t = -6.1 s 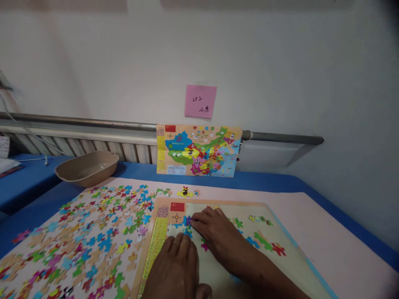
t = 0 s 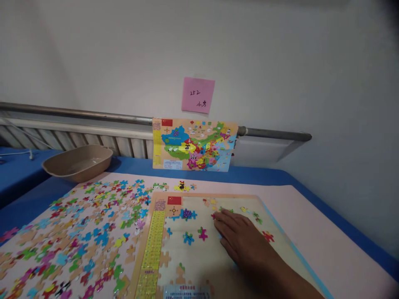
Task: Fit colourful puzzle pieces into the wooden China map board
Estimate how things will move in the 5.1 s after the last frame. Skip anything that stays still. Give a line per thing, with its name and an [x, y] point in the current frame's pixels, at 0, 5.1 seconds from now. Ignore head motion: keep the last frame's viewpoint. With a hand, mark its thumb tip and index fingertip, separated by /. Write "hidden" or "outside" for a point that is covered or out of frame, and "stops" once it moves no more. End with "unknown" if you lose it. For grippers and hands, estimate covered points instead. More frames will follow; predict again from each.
right hand: [225, 237]/[212, 223] [199, 201]/[195, 204]

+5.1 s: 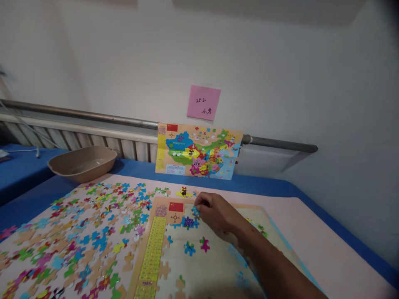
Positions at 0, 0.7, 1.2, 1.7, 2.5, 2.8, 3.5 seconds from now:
blue puzzle piece with pale lettering: [196, 212] [196, 227] [198, 240] [190, 274] [192, 270] stops
right hand: [201, 209]/[197, 211] [204, 229]/[202, 233] [202, 239]/[205, 241] [186, 280]/[199, 283] [191, 271]/[195, 272] [190, 269]/[197, 270] [194, 271]/[197, 271]

